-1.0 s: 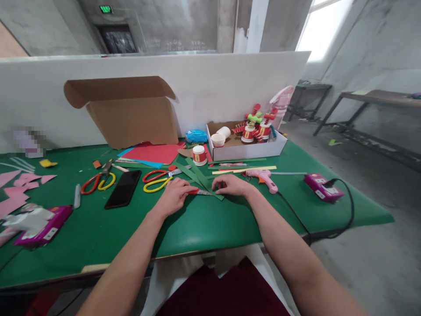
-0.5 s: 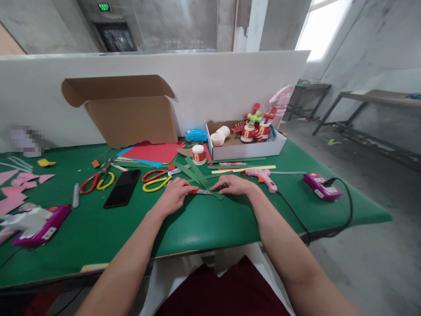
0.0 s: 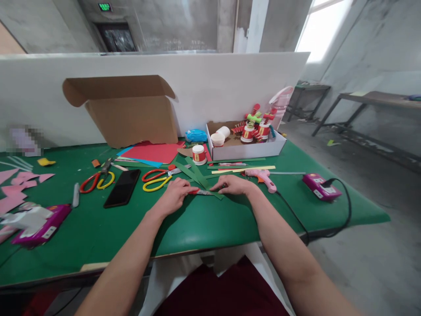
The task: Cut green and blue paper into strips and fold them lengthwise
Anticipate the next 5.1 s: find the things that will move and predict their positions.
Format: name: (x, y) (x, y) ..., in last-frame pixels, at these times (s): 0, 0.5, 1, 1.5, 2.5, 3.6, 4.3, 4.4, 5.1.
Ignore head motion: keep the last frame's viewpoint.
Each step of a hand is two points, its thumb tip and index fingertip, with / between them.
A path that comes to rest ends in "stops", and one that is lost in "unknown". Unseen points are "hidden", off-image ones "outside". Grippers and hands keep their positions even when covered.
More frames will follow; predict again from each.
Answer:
red-handled scissors: (197, 191) (198, 192) (200, 194) (203, 197) (205, 159) (178, 145) (153, 166) (151, 164) (145, 165)
green paper strip: (196, 178) (195, 178) (196, 179) (197, 180) (203, 185) (203, 185) (189, 172) (188, 172) (199, 176)
left hand: (186, 191)/(199, 189) (188, 192)/(202, 190) (190, 193)/(204, 192) (192, 194)/(205, 195) (212, 177)/(211, 173) (194, 168)/(200, 167) (158, 178)/(162, 175) (162, 177)/(163, 174) (187, 179)/(198, 173)
right hand: (219, 192)/(210, 191) (219, 192)/(210, 191) (218, 193)/(209, 191) (219, 193)/(210, 190) (212, 165)/(210, 170) (202, 145)/(200, 144) (195, 181)/(201, 172) (195, 181)/(200, 172) (206, 180)/(200, 173)

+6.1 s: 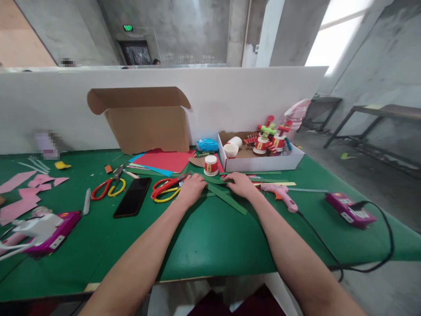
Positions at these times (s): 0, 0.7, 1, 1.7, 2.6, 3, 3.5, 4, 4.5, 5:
green paper strip: (224, 197) (227, 208) (218, 197) (209, 187) (199, 178) (201, 169) (204, 186) (213, 208) (208, 210) (206, 210)
green paper strip: (219, 183) hidden hidden (220, 196) (233, 190) (228, 183) stops
left hand: (203, 185)/(206, 188) (206, 183)/(211, 186) (189, 176)/(199, 174) (206, 187)/(209, 187) (178, 164)/(178, 162) (172, 163)/(172, 160) (167, 184)/(172, 185) (201, 219)/(207, 219) (195, 213)/(201, 217) (197, 215)/(201, 217)
right hand: (229, 184)/(223, 183) (208, 190)/(209, 191) (210, 199)/(210, 197) (210, 186)/(209, 194) (222, 186)/(230, 188) (233, 167)/(236, 169) (234, 186)/(239, 189) (231, 200)/(230, 199) (213, 214)/(210, 211) (209, 215)/(211, 210)

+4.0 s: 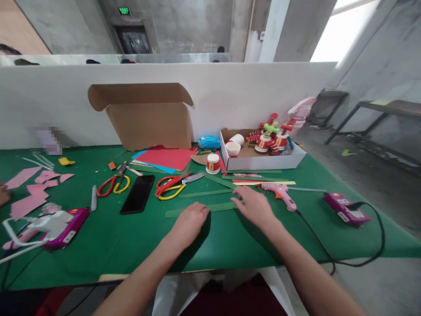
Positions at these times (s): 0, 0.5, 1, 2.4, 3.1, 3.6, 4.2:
green paper strip: (216, 207) (211, 209) (209, 209) (208, 213) (195, 140) (188, 141) (182, 144)
left hand: (203, 216)/(209, 216) (198, 211)/(203, 214) (200, 212)/(203, 214) (202, 213)/(201, 216) (279, 272)/(272, 255) (297, 275)/(291, 251) (300, 281)/(297, 255)
right hand: (232, 199)/(232, 197) (215, 212)/(212, 209) (211, 212)/(213, 208) (214, 211)/(216, 213) (201, 138)/(204, 144) (189, 139)/(191, 144) (186, 141)/(188, 145)

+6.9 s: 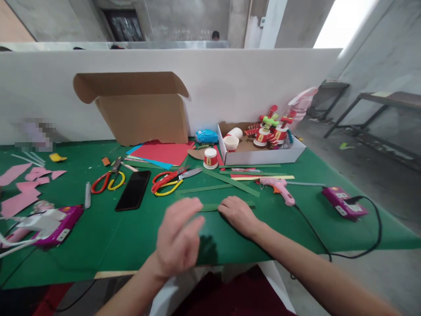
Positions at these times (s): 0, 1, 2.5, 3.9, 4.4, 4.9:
left hand: (200, 234)/(216, 225) (204, 208)/(205, 214) (204, 208)/(201, 212) (204, 205)/(202, 209) (204, 205)/(202, 209) (211, 206)/(207, 209)
right hand: (220, 209)/(221, 215) (217, 208)/(216, 210) (215, 207)/(219, 208) stops

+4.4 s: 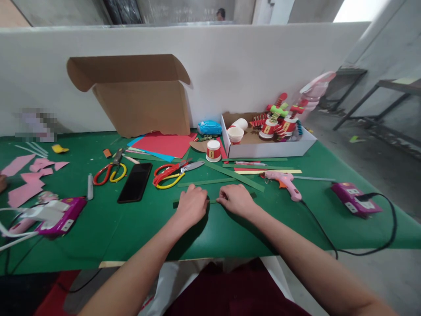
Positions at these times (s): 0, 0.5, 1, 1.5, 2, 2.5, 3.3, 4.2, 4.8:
left hand: (206, 198)/(204, 202) (213, 200)/(209, 203) (212, 200)/(209, 204) (212, 201)/(208, 205) (212, 200)/(209, 203) (211, 199)/(231, 200) (215, 201)/(231, 199) stops
right hand: (217, 199)/(222, 201) (217, 199)/(221, 201) (240, 200)/(240, 202) (241, 196)/(244, 199) (240, 196)/(245, 198) (247, 194)/(248, 199) (248, 195)/(253, 199) (249, 193)/(257, 199) (228, 229)/(228, 200)

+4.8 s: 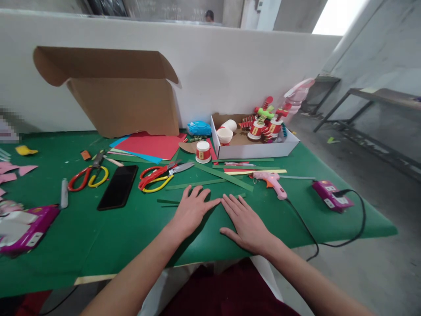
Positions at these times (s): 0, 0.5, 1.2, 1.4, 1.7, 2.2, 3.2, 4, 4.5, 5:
green paper strip: (207, 201) (208, 201) (198, 206) (197, 207) (186, 201) (191, 191) (182, 189) (181, 189) (179, 189) (179, 184)
left hand: (206, 204)/(220, 200) (204, 204)/(220, 200) (178, 195)/(187, 187) (180, 207)/(180, 205) (172, 200)/(178, 201) (180, 188)/(187, 189) (162, 188)/(171, 188) (163, 189)/(171, 189) (159, 190)/(168, 191) (156, 181)/(158, 167)
right hand: (218, 231)/(218, 201) (233, 199)/(234, 185) (208, 165)/(196, 171) (201, 166)/(192, 175) (182, 186)/(180, 198) (190, 202)/(185, 190) (189, 199)/(190, 194) (189, 198)/(189, 193) (189, 193)/(190, 191) (192, 183)/(192, 186)

